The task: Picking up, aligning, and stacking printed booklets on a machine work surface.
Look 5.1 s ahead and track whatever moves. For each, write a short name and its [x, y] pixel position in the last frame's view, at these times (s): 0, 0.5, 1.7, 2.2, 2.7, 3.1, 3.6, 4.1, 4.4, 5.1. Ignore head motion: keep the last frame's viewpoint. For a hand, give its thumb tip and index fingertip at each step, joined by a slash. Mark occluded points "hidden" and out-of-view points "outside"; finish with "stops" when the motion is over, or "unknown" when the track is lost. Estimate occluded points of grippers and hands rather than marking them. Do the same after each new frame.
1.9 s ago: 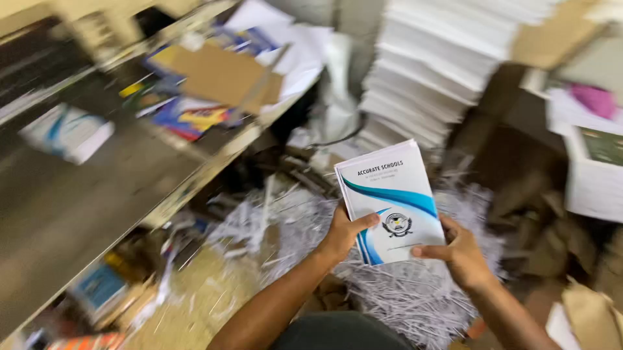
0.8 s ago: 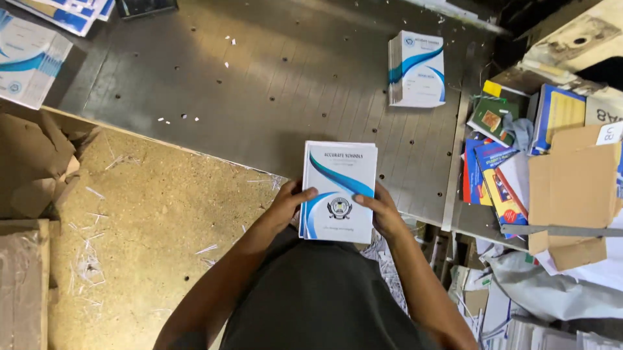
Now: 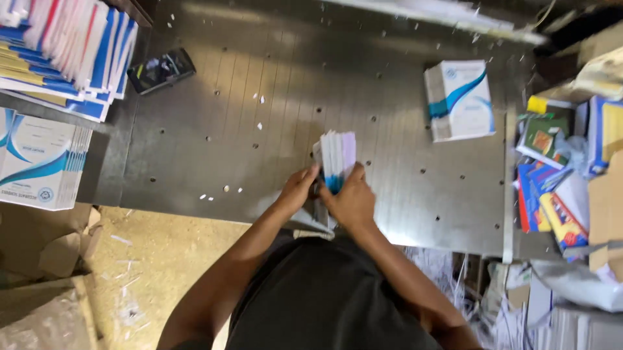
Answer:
stack of white and blue booklets: [334, 170] [337, 175] [375, 171] [347, 165] [281, 176] [306, 165] [313, 167] [320, 164] [319, 166] [329, 175]
left hand: [319, 164]/[324, 165] [348, 169]/[317, 152] [271, 183]/[248, 174] [261, 175]/[249, 175] [234, 174]/[256, 182] [302, 186]/[268, 163] [315, 196]/[266, 143] [316, 190]/[274, 147] [313, 194]/[269, 143] [308, 194]/[283, 167]
right hand: [319, 184]/[355, 168] [341, 182]/[353, 164] [385, 175]/[391, 170] [367, 170]/[354, 165] [307, 187]/[319, 160] [310, 176]/[311, 154] [316, 191]/[329, 134] [323, 189]/[333, 142] [322, 185]/[330, 146] [320, 181]/[309, 175]

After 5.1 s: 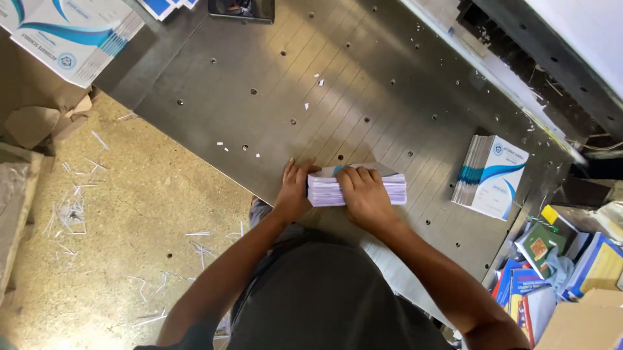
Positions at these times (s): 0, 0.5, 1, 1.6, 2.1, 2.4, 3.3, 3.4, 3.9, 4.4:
stack of white and blue booklets: [354, 187] [354, 189] [348, 172] [334, 172] [359, 156] [370, 159] [351, 97] [374, 70] [408, 29] [406, 31]
left hand: [322, 194]/[314, 158] [321, 195]/[316, 161] [329, 187]/[322, 150] [317, 199]/[319, 146] [299, 173]/[305, 113] [322, 180]/[312, 141] [322, 95]/[314, 93] [349, 67]/[336, 66] outside [395, 0]/outside
right hand: [346, 189]/[338, 177] [345, 191]/[341, 181] [336, 188]/[360, 159] [357, 180]/[354, 154] [370, 191]/[391, 167] [361, 188]/[373, 168] [362, 116]/[366, 120] [385, 95]/[392, 94] [429, 36]/[432, 41] [430, 38]/[431, 45]

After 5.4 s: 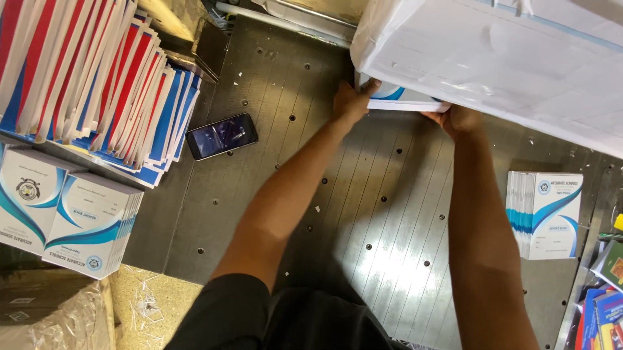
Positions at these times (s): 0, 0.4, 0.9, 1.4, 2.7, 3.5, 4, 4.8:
stack of white and blue booklets: [402, 98] [389, 95] [393, 97] [374, 257] [388, 285] [405, 281] [402, 286] [404, 286]
left hand: [379, 81]/[355, 89] [365, 63]/[351, 69] [369, 100]/[363, 114] [356, 263]/[340, 221] [375, 305]/[368, 285] [386, 289]/[365, 238] [383, 312]/[372, 266] [366, 284]/[359, 267]
right hand: [448, 81]/[446, 91] [415, 97]/[414, 103] [421, 108]/[403, 107] [371, 274]/[385, 245] [408, 275]/[393, 257] [411, 290]/[430, 264] [388, 299]/[414, 267] [386, 293]/[383, 281]

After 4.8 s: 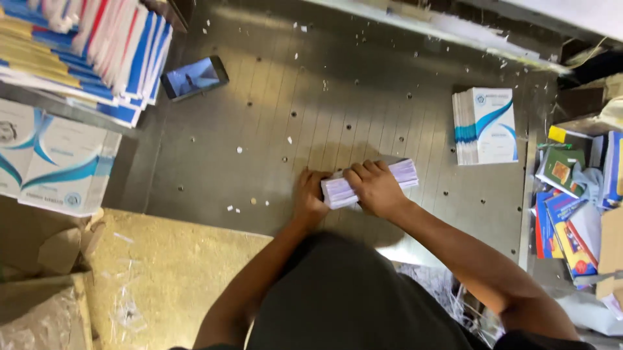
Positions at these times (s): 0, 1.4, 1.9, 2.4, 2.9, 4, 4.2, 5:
stack of white and blue booklets: [369, 183] [347, 183] [342, 185] [332, 175] [339, 90] [348, 32] [350, 31] hidden
left hand: [337, 193]/[329, 176] [334, 202]/[327, 169] [318, 206]/[316, 170] [310, 188]/[307, 183] [310, 97]/[301, 83] [320, 18]/[309, 35] [321, 22]/[313, 32] [302, 2]/outside
right hand: [354, 190]/[349, 176] [362, 198]/[358, 167] [361, 199]/[355, 171] [343, 179]/[355, 185] [358, 113]/[360, 111] [374, 31]/[377, 39] [388, 39]/[385, 41] [438, 25]/[444, 24]

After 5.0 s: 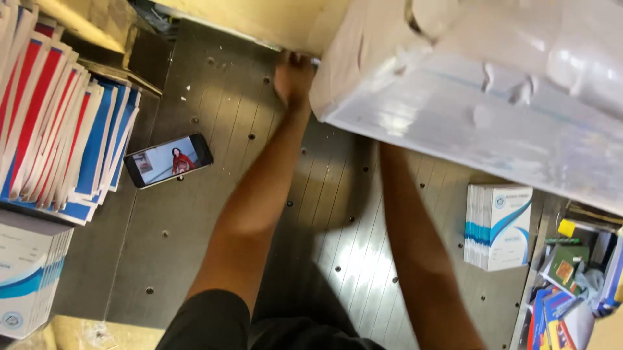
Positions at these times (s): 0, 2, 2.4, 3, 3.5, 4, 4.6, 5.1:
bunch of white paper trimmings: hidden hidden hidden hidden hidden hidden [253, 166] [266, 126]
left hand: [308, 65]/[308, 60] [183, 310]/[195, 316] [179, 323]/[189, 326] [183, 317]/[186, 321] [180, 320]/[187, 324] [189, 313]/[187, 337] [194, 242]/[184, 249] [196, 242]/[187, 252]

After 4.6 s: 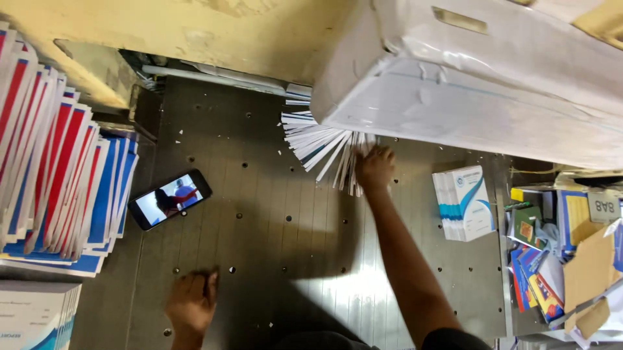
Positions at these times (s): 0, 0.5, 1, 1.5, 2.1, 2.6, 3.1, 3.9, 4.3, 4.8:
stack of white and blue booklets: hidden hidden hidden hidden hidden [308, 210] outside [375, 319] [382, 332] [386, 331]
bunch of white paper trimmings: [329, 148] [291, 147] [317, 200] hidden hidden hidden hidden hidden hidden hidden
single white and blue booklet: hidden hidden hidden hidden hidden hidden hidden hidden [395, 313] [412, 303]
left hand: [214, 273]/[205, 283] [217, 272]/[208, 284] [211, 274]/[206, 283] [270, 245]/[258, 225] [281, 102]/[276, 93] [283, 242]/[268, 230] outside outside/[365, 329] outside/[362, 318] outside/[367, 320]
right hand: [357, 146]/[377, 146] [315, 118]/[312, 95] [279, 190]/[282, 172] outside [353, 115]/[360, 111] [341, 214]/[343, 197] [331, 339]/[315, 324] [382, 314]/[378, 296] [394, 311]/[390, 298] [390, 324]/[389, 304]

